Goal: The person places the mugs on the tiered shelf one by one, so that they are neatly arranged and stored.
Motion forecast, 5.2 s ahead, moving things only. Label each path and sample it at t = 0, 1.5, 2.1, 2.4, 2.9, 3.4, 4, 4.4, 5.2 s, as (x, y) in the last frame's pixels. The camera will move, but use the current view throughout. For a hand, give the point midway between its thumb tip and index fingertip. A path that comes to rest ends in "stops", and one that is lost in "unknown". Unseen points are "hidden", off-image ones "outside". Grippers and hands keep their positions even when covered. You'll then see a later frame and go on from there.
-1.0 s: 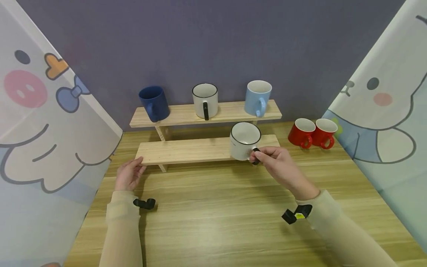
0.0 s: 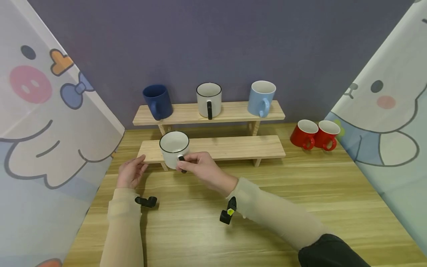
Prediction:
white mug with black rim and handle: (175, 149) (161, 139) stops
right hand: (174, 167) (150, 155) (163, 156) (179, 155) (224, 150) (267, 142) (301, 137) (315, 134) (317, 138)

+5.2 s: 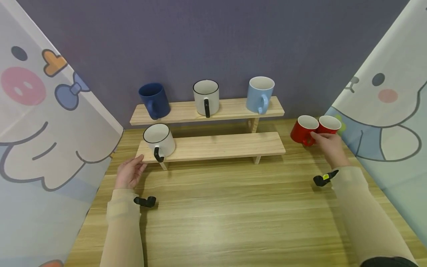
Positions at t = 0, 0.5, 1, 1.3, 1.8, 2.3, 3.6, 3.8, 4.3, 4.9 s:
red mug with white interior: (304, 129) (304, 129) (304, 128) (304, 129) (304, 129) (306, 131) (283, 135) (272, 138) (242, 140) (216, 140)
right hand: (317, 134) (313, 134) (311, 135) (311, 135) (310, 135) (313, 135) (291, 147) (281, 149) (248, 153) (217, 150)

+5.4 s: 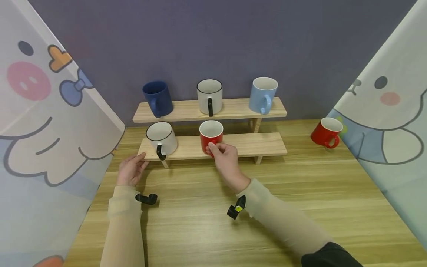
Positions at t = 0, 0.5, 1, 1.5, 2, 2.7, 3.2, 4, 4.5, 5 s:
right hand: (207, 146) (205, 146) (205, 148) (212, 149) (235, 145) (269, 141) (300, 138) (335, 137) (345, 137) (345, 136)

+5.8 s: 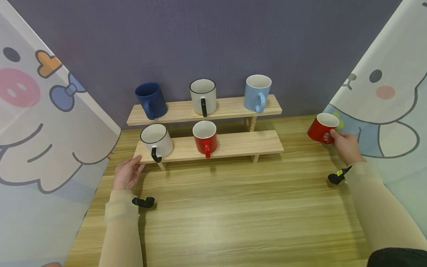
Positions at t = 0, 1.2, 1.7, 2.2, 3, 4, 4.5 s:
red mug with white interior: (323, 127) (318, 127) (306, 128) (291, 130) (267, 136) (259, 132) (258, 133)
right hand: (334, 131) (330, 131) (317, 135) (304, 140) (276, 145) (261, 140) (260, 141)

